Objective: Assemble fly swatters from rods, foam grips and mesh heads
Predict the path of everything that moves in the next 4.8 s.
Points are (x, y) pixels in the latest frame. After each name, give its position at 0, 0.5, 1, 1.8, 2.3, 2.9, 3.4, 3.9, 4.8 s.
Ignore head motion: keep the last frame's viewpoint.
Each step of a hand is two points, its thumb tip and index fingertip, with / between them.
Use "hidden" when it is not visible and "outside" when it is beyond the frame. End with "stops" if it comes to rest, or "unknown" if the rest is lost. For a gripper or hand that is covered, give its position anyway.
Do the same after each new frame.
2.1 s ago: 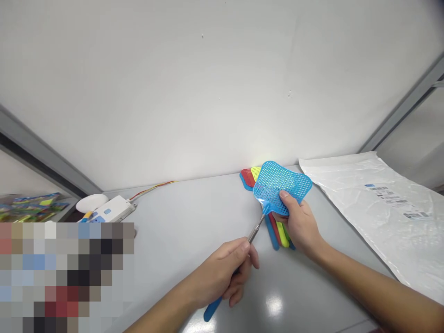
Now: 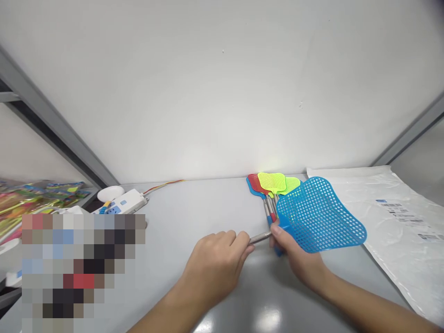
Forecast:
blue mesh swatter head: (321, 216) (370, 180) (340, 209) (422, 234) hidden hidden hidden hidden hidden
telescopic rod with blue grip: (230, 247) (245, 213) (222, 219) (279, 242) (304, 225) (294, 206) (292, 206) (298, 209) (314, 191)
left hand: (248, 247)/(242, 255) (220, 224)/(211, 231) (221, 223)/(221, 219) (247, 240)/(237, 244) (233, 226)/(225, 231) (212, 214)/(205, 219) (224, 222)/(214, 227) (225, 226)/(213, 226) (205, 206)/(203, 213)
right hand: (273, 225)/(275, 247) (322, 184)/(331, 206) (290, 205)/(289, 224) (260, 233)/(266, 249) (283, 215)/(300, 241) unknown

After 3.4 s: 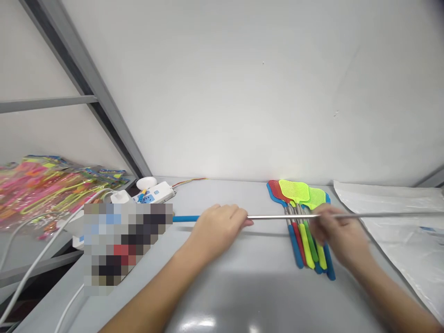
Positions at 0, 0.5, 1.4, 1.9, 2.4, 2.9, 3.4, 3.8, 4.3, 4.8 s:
blue mesh swatter head: hidden hidden hidden hidden hidden outside outside outside (406, 242) (355, 205)
telescopic rod with blue grip: (323, 216) (329, 219) (348, 203) (357, 209) (369, 226) (335, 209) (319, 229) (292, 211) (286, 235) (269, 219)
left hand: (250, 221)/(238, 225) (250, 225)/(237, 223) (230, 203)/(226, 210) (230, 208)/(229, 212) (255, 230)/(251, 230) (233, 210)/(230, 212) (262, 236)/(256, 237) (235, 210)/(227, 216) (270, 241)/(254, 243) (249, 225)/(246, 226)
right hand: (318, 212)/(314, 220) (354, 203)/(366, 236) (357, 193)/(347, 209) (348, 199)/(323, 199) (319, 215)/(289, 209) (360, 200)/(334, 197) (308, 219)/(277, 216) (385, 193)/(349, 190) (318, 216)/(284, 211) (359, 206)/(331, 208)

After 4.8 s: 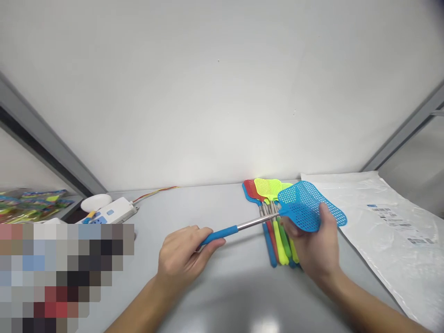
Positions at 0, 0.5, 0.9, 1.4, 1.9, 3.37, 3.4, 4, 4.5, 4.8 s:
blue mesh swatter head: (310, 205) (311, 191) (297, 150) (277, 184) (272, 185) (157, 214) (157, 214) (169, 206) stops
telescopic rod with blue grip: (238, 228) (240, 218) (274, 210) (285, 228) (283, 229) (205, 207) (206, 207) (220, 212) stops
bunch of colorful fly swatters: (274, 215) (274, 215) (274, 215) (274, 215) (276, 212) (195, 207) (196, 207) (202, 203) stops
left hand: (218, 238)/(215, 239) (221, 231)/(221, 232) (268, 232)/(270, 249) (287, 226)/(279, 235) (267, 219)/(263, 225) (209, 215)/(198, 204) (209, 214)/(198, 203) (224, 248)/(228, 235) (223, 250)/(225, 224) (225, 252)/(220, 224)
right hand: (319, 200)/(297, 206) (298, 198)/(297, 217) (272, 220)/(272, 216) (289, 213)/(288, 210) (281, 207)/(293, 222) (206, 215)/(206, 198) (207, 214)/(207, 196) (227, 254)/(220, 227) (225, 255)/(222, 225) (225, 259)/(219, 226)

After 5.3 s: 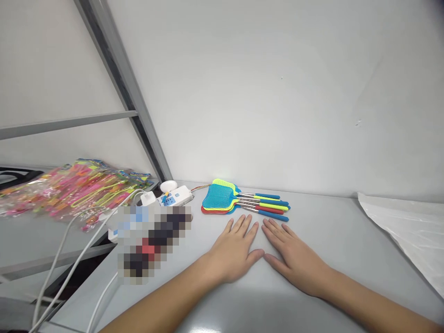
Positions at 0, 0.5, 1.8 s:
blue mesh swatter head: (219, 197) (219, 197) (239, 220)
telescopic rod with blue grip: (263, 213) (263, 213) (297, 235)
left hand: (265, 252)/(260, 224) (264, 253)/(260, 225) (240, 209)/(231, 194)

